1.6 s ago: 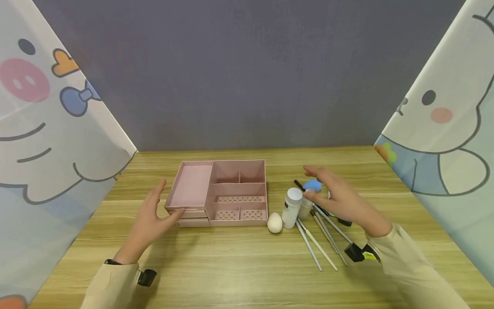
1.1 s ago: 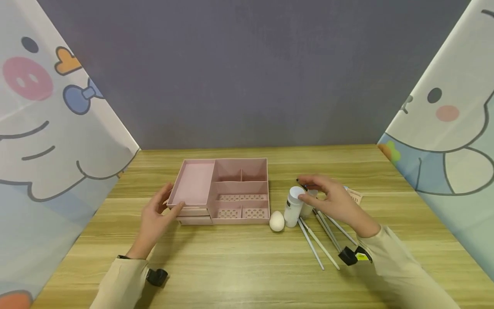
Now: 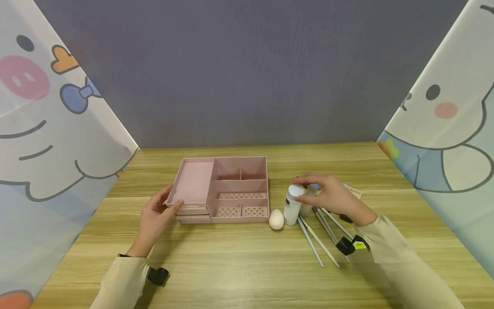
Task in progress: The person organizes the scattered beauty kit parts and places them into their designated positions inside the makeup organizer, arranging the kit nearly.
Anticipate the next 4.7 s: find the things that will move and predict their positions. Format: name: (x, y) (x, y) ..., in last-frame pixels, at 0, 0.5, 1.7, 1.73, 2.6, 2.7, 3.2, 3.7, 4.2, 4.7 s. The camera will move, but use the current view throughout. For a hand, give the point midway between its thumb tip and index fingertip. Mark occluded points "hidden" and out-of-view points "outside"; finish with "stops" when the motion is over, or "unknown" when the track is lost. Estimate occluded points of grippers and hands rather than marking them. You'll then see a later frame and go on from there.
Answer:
large white bottle: (293, 205) (291, 195) (272, 173) (272, 172) (245, 157) (242, 156) (231, 155) (224, 161) (224, 168) (223, 170)
right hand: (297, 192) (295, 181) (274, 153) (273, 152) (243, 136) (240, 135) (227, 136) (218, 146) (219, 155) (217, 159)

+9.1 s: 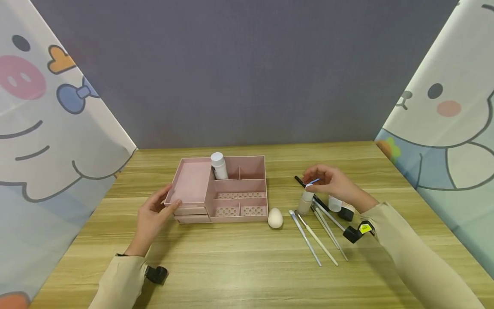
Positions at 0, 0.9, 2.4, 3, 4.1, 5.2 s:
small frosted bottle with white cap: (306, 200) (306, 199) (301, 190) (291, 181) (272, 169) (248, 160)
right hand: (307, 184) (312, 194) (306, 182) (295, 172) (275, 158) (249, 148)

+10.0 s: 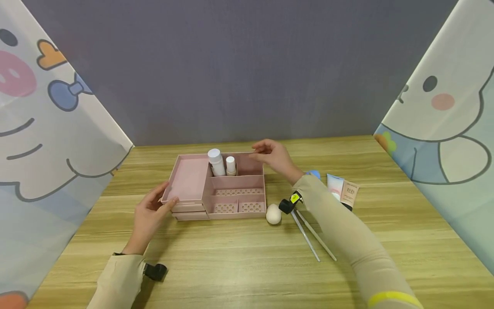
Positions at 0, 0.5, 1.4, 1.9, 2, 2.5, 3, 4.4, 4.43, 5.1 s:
right hand: (250, 152) (269, 150) (302, 159) (318, 165) (321, 166) (336, 171) (340, 179) (332, 177) (332, 177) (337, 172)

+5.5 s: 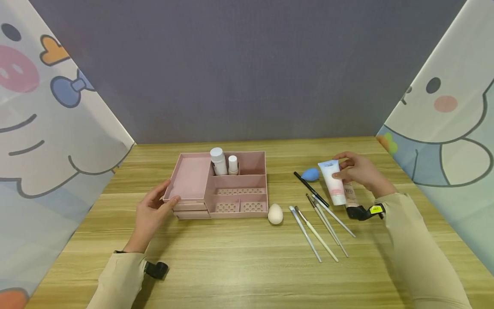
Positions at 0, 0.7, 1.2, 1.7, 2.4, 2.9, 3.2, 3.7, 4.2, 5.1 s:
white tube with blue and pink print: (334, 183) (320, 177) (308, 171) (294, 168) (278, 165) (267, 163) (263, 160) (257, 158) (254, 155) (248, 164)
right hand: (336, 168) (322, 162) (312, 157) (300, 155) (284, 153) (276, 154) (272, 153) (266, 151) (262, 150) (253, 159)

